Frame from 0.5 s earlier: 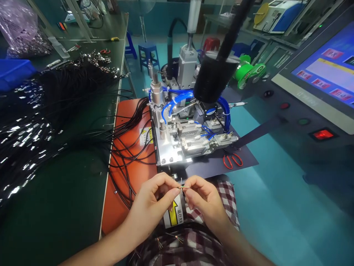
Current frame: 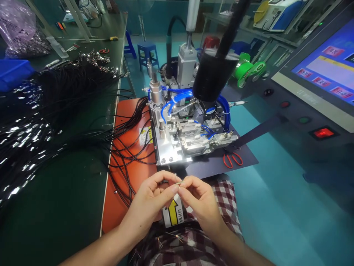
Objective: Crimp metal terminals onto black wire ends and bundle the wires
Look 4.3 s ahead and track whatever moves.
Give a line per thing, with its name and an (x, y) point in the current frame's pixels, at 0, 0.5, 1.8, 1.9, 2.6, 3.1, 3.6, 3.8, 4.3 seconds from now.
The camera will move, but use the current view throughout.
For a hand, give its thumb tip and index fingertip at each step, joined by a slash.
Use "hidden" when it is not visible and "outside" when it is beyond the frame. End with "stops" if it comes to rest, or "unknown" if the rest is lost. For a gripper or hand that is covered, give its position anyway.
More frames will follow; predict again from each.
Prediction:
right hand: (177, 188)/(181, 196) (183, 183)/(184, 188) (177, 191)/(180, 195) (175, 190)/(177, 196) (180, 185)/(182, 189) stops

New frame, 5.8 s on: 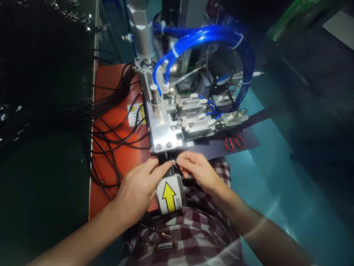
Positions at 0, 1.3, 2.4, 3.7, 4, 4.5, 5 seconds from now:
black cable with stripped colored wire ends: (172, 163) (172, 163) (173, 163) (172, 163) (172, 163) (172, 164) (174, 179)
left hand: (158, 174)/(171, 162) (159, 173)/(171, 162) (160, 173)/(171, 163) (159, 174)/(170, 163) (160, 174)/(171, 163) (163, 176)/(172, 164) (176, 178)/(174, 181)
right hand: (176, 159)/(179, 166) (176, 159)/(180, 165) (176, 159)/(179, 166) (177, 159)/(180, 166) (177, 160)/(179, 165) (179, 161)/(181, 167) (177, 176)/(179, 181)

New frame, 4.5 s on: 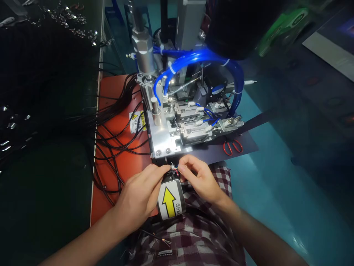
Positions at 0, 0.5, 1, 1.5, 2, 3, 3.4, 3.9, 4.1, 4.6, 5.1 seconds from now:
black cable with stripped colored wire ends: (172, 169) (174, 183) (172, 183) (171, 183) (171, 183) (172, 183) (171, 173) (172, 169) stops
left hand: (163, 181)/(172, 169) (175, 183)/(174, 186) (174, 181)/(172, 189) (172, 181)/(172, 188) (172, 180)/(172, 186) (174, 182)/(173, 190) (166, 179)/(170, 175) (159, 178)/(170, 167) stops
right hand: (178, 166)/(180, 172) (176, 181)/(179, 185) (174, 182)/(177, 185) (174, 180)/(177, 186) (174, 180)/(175, 186) (176, 181)/(176, 187) (180, 166)/(183, 172) (176, 164)/(179, 169) stops

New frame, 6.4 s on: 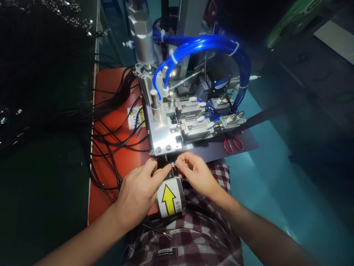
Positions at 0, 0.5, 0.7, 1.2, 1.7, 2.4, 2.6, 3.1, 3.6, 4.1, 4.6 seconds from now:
left hand: (159, 175)/(170, 165) (158, 175)/(171, 165) (157, 175)/(170, 165) (159, 175)/(169, 166) (159, 175)/(167, 168) (160, 174)/(167, 168) (159, 174)/(167, 168) (158, 174)/(168, 167) (157, 173)/(167, 167) (157, 174)/(167, 168) (155, 183)/(170, 169)

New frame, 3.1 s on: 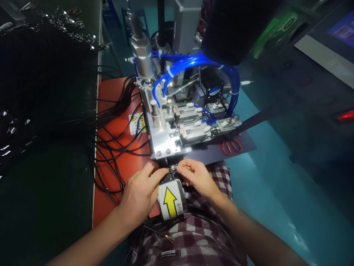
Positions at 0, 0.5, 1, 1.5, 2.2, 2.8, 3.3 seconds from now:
black cable with stripped colored wire ends: (170, 170) (169, 169) (169, 169) (170, 170) (164, 172) (155, 175) hidden
left hand: (160, 176)/(169, 170) (159, 176)/(168, 170) (159, 176)/(168, 170) (157, 185)/(171, 171) (153, 189)/(161, 173) (146, 200)/(148, 179) (132, 176)/(144, 165)
right hand: (176, 166)/(179, 172) (175, 163)/(178, 169) (175, 162)/(178, 168) (174, 163)/(178, 170) (174, 164)/(176, 171) (180, 161)/(178, 168) (191, 163)/(188, 169)

